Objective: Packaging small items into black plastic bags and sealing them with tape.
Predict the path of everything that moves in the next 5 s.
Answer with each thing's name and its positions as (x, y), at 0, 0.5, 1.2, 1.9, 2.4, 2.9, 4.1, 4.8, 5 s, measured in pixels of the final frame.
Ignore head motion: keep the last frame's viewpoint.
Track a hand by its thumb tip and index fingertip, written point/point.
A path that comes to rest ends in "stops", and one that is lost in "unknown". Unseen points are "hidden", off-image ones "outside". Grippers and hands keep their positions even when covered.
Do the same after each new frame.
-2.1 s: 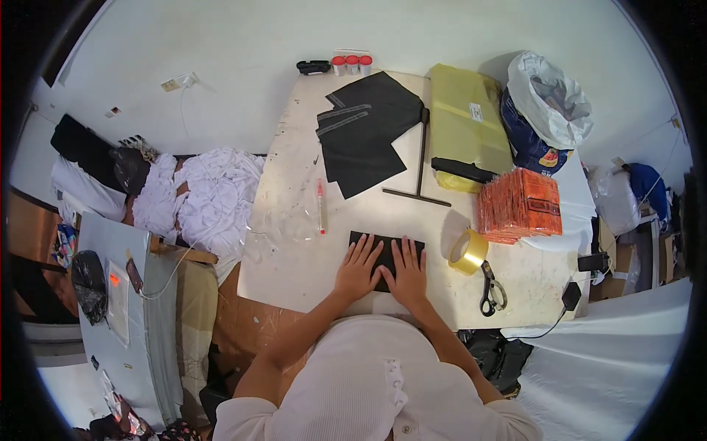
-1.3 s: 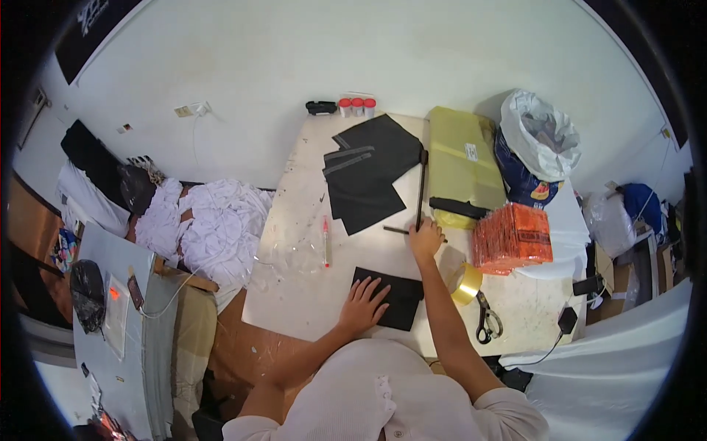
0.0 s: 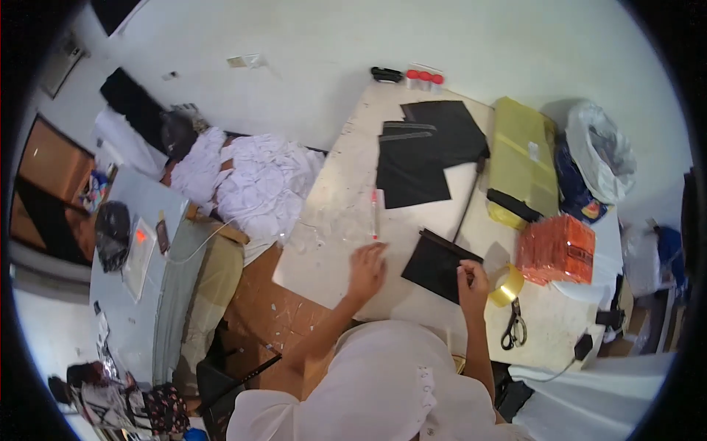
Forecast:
roll of clear yellowish tape: (506, 286) (506, 286) (475, 311) (462, 328) (463, 334) (467, 331) (469, 336) (471, 341) (476, 341)
large black-handled scissors: (515, 321) (515, 321) (515, 321) (497, 324) (496, 339) (491, 350) (499, 341) (493, 345) (499, 344)
left hand: (382, 262)/(385, 245) (382, 258)/(391, 248) (462, 285)/(464, 301) (467, 310)/(454, 316) (446, 337)/(445, 332) (439, 342)/(463, 310) (460, 326)/(463, 326) (477, 238)/(478, 247) (506, 272)/(504, 280)
right hand: (460, 268)/(463, 262) (527, 304)/(530, 301) (463, 319)/(462, 312) (502, 344)/(507, 328) (497, 362)/(504, 350) (477, 380)/(500, 369) (462, 374)/(480, 362) (439, 364)/(464, 357) (436, 371)/(462, 360)

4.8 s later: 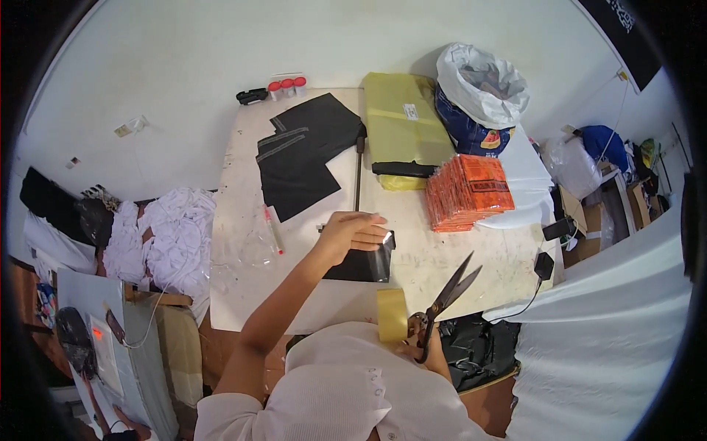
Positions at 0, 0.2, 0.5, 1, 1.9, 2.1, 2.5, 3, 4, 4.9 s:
roll of clear yellowish tape: (391, 315) (394, 314) (388, 314) (405, 306) (432, 267) stops
large black-handled scissors: (434, 309) (440, 305) (430, 303) (433, 312) (485, 321) (486, 316) (470, 303) (465, 299) (453, 272) (453, 272)
left hand: (373, 214)/(381, 223) (412, 236)/(417, 244) (420, 245)/(423, 251) (455, 201)/(453, 218) (487, 217)/(482, 233) (491, 217)/(485, 233) (499, 217)/(489, 234) (499, 213)/(491, 231) (406, 258)/(434, 274) (317, 262)/(325, 252)
right hand: (395, 345)/(416, 329) (394, 352)/(416, 333) (386, 332)/(410, 328) (401, 339)/(416, 330) (478, 362)/(499, 337) (480, 356)/(501, 331) (471, 338)/(488, 317) (476, 329)/(483, 314) (435, 272)/(424, 255) (392, 256)/(394, 256)

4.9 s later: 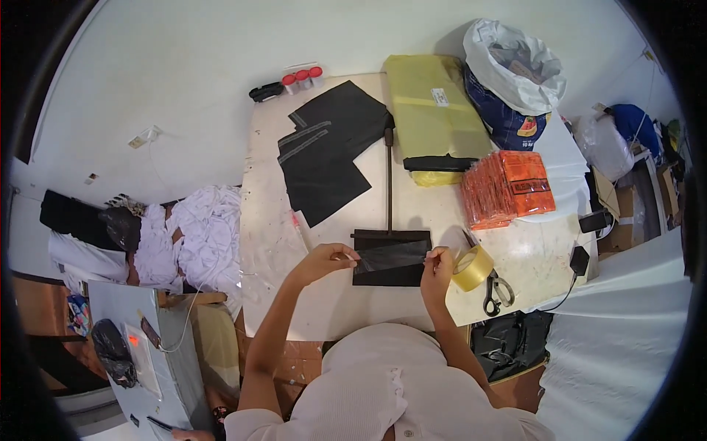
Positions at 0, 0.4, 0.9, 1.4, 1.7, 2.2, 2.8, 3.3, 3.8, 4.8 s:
left hand: (351, 268)/(358, 257) (357, 248)/(354, 236) (356, 246)/(345, 239) (355, 250)/(359, 243) (366, 262)/(375, 245) (390, 261)/(389, 243) (410, 265)/(406, 242) (422, 268)/(424, 241) (428, 268)/(434, 243) (383, 229)/(392, 220)
right hand: (428, 257)/(431, 258) (434, 258)/(435, 256) (435, 257)/(435, 255) (433, 254)/(428, 246) (435, 253)/(434, 248) (436, 257)/(438, 254) (438, 254)/(441, 253) (438, 252)/(440, 250) (439, 250)/(441, 251) (396, 259)/(419, 240)

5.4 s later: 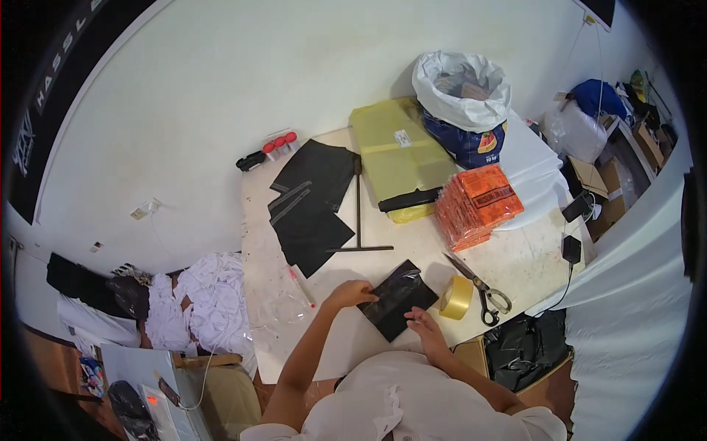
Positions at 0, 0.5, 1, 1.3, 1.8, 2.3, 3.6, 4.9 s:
folded black plastic package: (398, 299) (384, 307) (365, 312) (372, 321) (377, 324) (379, 327) (382, 337) (383, 334)
left hand: (377, 301)/(369, 293) (361, 317)/(369, 312) (354, 307)/(360, 308) (357, 304)/(365, 308) (370, 312)/(372, 313) (359, 316)/(366, 320) (363, 319)/(357, 322) (359, 326)/(361, 321)
right hand: (410, 324)/(411, 310) (413, 320)/(416, 306) (383, 299)/(377, 295) (387, 308)/(385, 306) (388, 310)/(386, 304) (399, 309)/(395, 310) (415, 319)/(404, 321) (407, 310)/(414, 307)

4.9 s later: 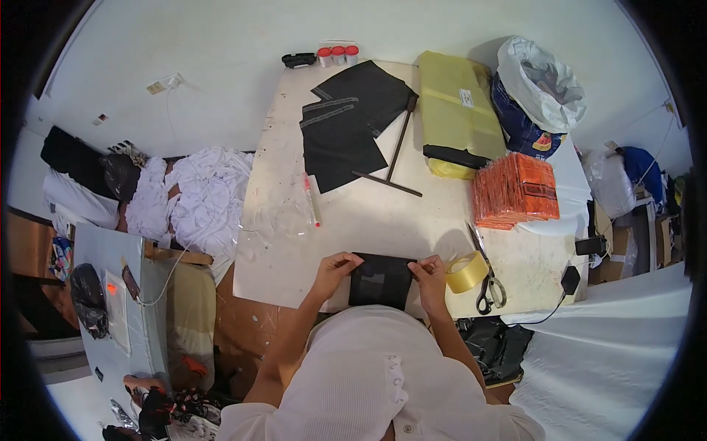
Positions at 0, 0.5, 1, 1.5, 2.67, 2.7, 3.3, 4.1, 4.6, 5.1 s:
folded black plastic package: (382, 280) (370, 249) (376, 240) (391, 234) stops
T-shaped metal wrench: (399, 148) (399, 148) (399, 148) (402, 152) (408, 167) stops
roll of clear yellowish tape: (466, 272) (466, 272) (466, 272) (466, 272) (466, 272) (466, 272) (486, 266) (512, 298) (509, 323) (508, 319)
left hand: (355, 263)/(360, 259) (344, 224)/(350, 218) (391, 249)/(390, 227) (396, 244)/(398, 226) (438, 259)/(444, 240) (445, 260)/(450, 240) (472, 279)/(493, 236) (479, 332)/(491, 314) (492, 361)/(500, 342) (495, 351)/(516, 325)
right hand: (410, 265)/(417, 264) (403, 234)/(404, 228) (404, 208)/(411, 203) (387, 186)/(396, 189) (489, 261)/(490, 258) (488, 268)/(490, 265) (448, 293)/(466, 273) (458, 299)/(469, 286) (461, 323)/(469, 312) (459, 333)/(468, 319)

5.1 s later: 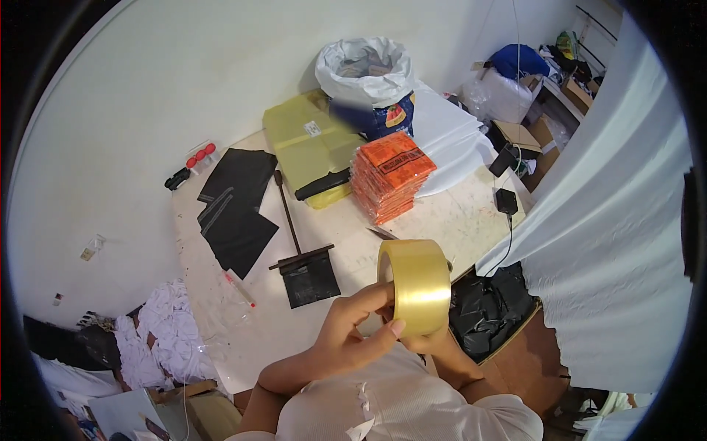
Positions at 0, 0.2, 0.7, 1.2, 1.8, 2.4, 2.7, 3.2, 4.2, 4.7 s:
roll of clear yellowish tape: (415, 287) (408, 279) (408, 277) (410, 275) (410, 264) (400, 271) (386, 271) (370, 269) (358, 271) (360, 274)
left hand: (400, 325)/(410, 290) (387, 308)/(401, 281) (382, 310)/(399, 289) (388, 299)/(400, 290) (377, 284)/(396, 271) (371, 286)/(388, 277) (350, 269)/(361, 252) (348, 304)/(344, 281) (329, 281)/(324, 271) (335, 292)/(331, 282)
right hand: (394, 323)/(386, 308) (386, 315)/(378, 301) (375, 309)/(372, 293) (381, 307)/(378, 290) (386, 294)/(381, 282) (381, 304)/(374, 292) (378, 300)/(369, 287) (367, 298)/(356, 285) (365, 300)/(352, 288) (366, 300)/(357, 293)

